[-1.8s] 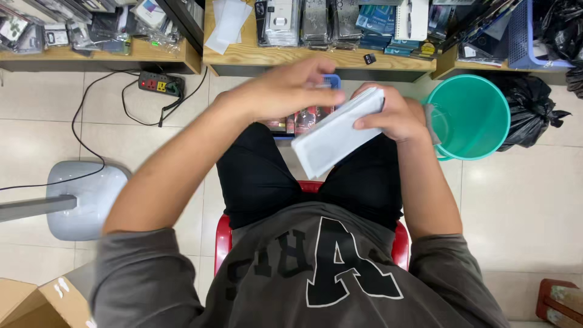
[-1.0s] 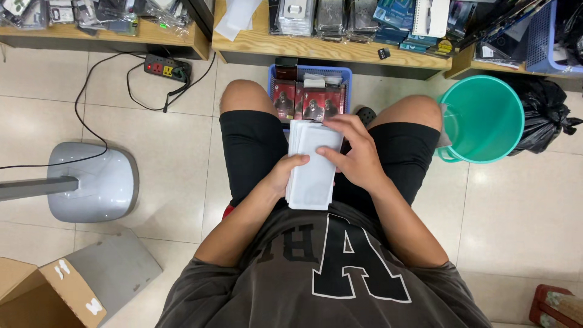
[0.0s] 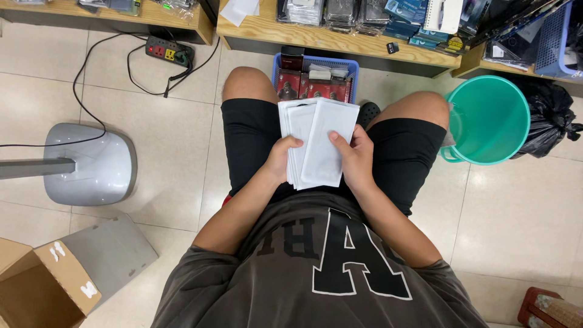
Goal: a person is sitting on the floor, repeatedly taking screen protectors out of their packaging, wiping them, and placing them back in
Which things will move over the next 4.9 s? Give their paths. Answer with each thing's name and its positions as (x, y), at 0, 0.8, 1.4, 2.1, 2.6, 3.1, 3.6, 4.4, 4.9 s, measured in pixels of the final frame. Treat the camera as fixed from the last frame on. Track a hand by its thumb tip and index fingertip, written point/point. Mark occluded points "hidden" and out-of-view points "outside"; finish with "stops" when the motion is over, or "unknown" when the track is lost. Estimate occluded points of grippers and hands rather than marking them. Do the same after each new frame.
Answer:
stack of white screen protector sleeves: (316, 144) (322, 109) (305, 112) (307, 114) (305, 107) (302, 110) (295, 106) (330, 83) (320, 15)
left hand: (307, 143)/(314, 132) (312, 115)/(309, 89) (311, 122)/(306, 98) (306, 116)/(302, 99) (296, 116)/(297, 102) (297, 109)/(295, 101) (297, 106)/(299, 101) (330, 93)/(308, 74) (304, 38)/(303, 36)
right hand: (332, 131)/(339, 131) (368, 100)/(376, 95) (350, 114)/(360, 108) (340, 120)/(342, 112) (355, 109)/(359, 102) (353, 112)/(352, 106) (351, 112)/(351, 104) (327, 93)/(332, 86) (344, 26)/(345, 23)

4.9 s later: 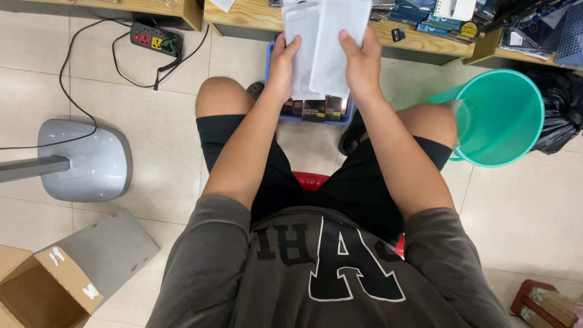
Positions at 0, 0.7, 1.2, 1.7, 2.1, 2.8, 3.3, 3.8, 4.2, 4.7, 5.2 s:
stack of white screen protector sleeves: (304, 51) (296, 60) (295, 77) stops
white paper sleeve: (339, 46) (366, 15) (372, 17) (373, 7) (348, 11) outside outside (339, 2) (335, 2) (341, 40) (345, 64)
black glass screen protector: hidden hidden hidden hidden hidden hidden outside outside outside outside (379, 12)
left hand: (298, 38)/(298, 34) (283, 83)/(274, 78) (318, 118)/(324, 97) (330, 54)/(336, 47) outside outside outside outside/(359, 3) outside outside/(374, 24) (341, 19)/(377, 57)
right hand: (342, 30)/(343, 23) (370, 6)/outside (380, 13)/(384, 4) (380, 1)/outside outside (309, 44)/(321, 21) (318, 33)/(323, 23) (357, 18)/outside (333, 45)/outside (380, 2)/outside outside

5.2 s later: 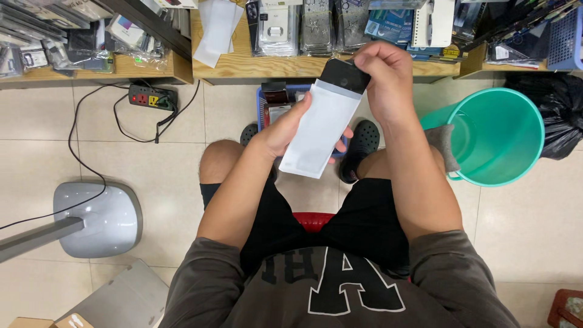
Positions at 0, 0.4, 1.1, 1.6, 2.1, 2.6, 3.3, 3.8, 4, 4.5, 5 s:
white paper sleeve: (320, 128) (323, 143) (317, 157) (316, 161) (310, 152) (316, 147) (266, 142) (311, 139) (316, 136) (278, 73) (261, 70)
black glass screen protector: (345, 77) (383, 67) (334, 100) (320, 107) (303, 96) (299, 99) (258, 86) (290, 99) (297, 100) (296, 101) (291, 100)
left hand: (308, 93)/(351, 116) (320, 111)/(352, 134) (303, 85)/(354, 101) (293, 79)/(344, 89) (270, 71)/(323, 69) (269, 73)/(311, 75) (219, 60)/(279, 55) (253, 74)/(313, 78) (267, 76)/(315, 75) (276, 77)/(303, 61) (266, 74)/(299, 63)
right hand: (357, 60)/(359, 64) (426, 25)/(430, 35) (356, 48)/(355, 50) (338, 55)/(334, 58) (348, 78)/(323, 40) (324, 94)/(304, 55) (284, 164)/(263, 126) (318, 111)/(317, 58) (321, 105)/(320, 44) (290, 130)/(282, 69) (306, 117)/(303, 57)

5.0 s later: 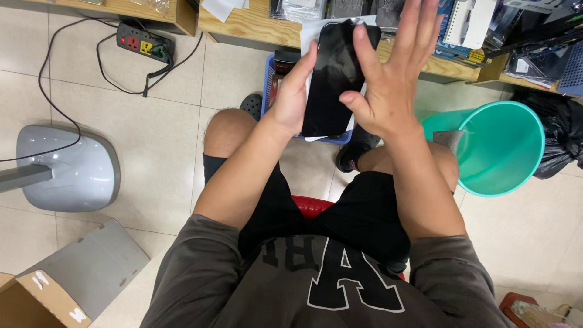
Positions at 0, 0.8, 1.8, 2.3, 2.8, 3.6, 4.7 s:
white paper sleeve: (310, 36) (270, 16) (313, 62) (331, 81) (262, 10) (313, 34) (330, 60)
black glass screen protector: (335, 79) (307, 58) (290, 47) (287, 47) (306, 53) (340, 79) (378, 69)
left hand: (315, 42)/(355, 38) (271, 17)/(337, 23) (243, 13)/outside (237, 8)/outside (269, 17)/(343, 27) (312, 42)/(369, 52) (349, 55)/(343, 23)
right hand: (346, 101)/(359, 31) (296, 154)/(282, 102) (284, 152)/(272, 106) (312, 138)/(295, 92) (318, 133)/(308, 82) (376, 83)/(386, 13) (431, 34)/(401, 1)

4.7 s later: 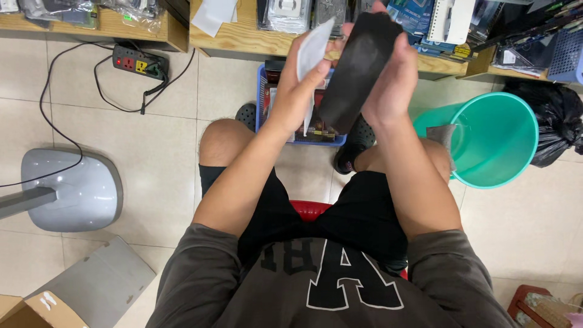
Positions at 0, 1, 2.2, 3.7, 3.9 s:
white paper sleeve: (311, 68) (303, 77) (312, 82) (330, 105) (323, 143)
black glass screen protector: (358, 73) (378, 73) (372, 72) (352, 78) (358, 80)
left hand: (326, 63)/(320, 32) (299, 47)/(323, 47) (308, 51)/(340, 54) (346, 76)/(355, 58) (332, 75)/(369, 89)
right hand: (403, 37)/(373, 8) (429, 31)/outside (420, 29)/(385, 4) (359, 34)/(374, 22) (435, 25)/(387, 0)

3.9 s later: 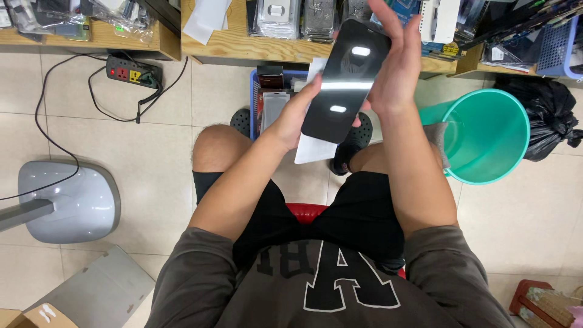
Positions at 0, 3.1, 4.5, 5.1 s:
white paper sleeve: (314, 144) (333, 129) (326, 114) (320, 107)
black glass screen protector: (345, 81) (396, 64) (350, 54) (336, 59)
left hand: (319, 77)/(357, 90) (349, 107)/(318, 112) (333, 93)/(336, 82) (328, 87)/(331, 76)
right hand: (416, 24)/(369, 2) (471, 14)/(409, 15) (369, 38)/(363, 28) (350, 55)/(341, 46)

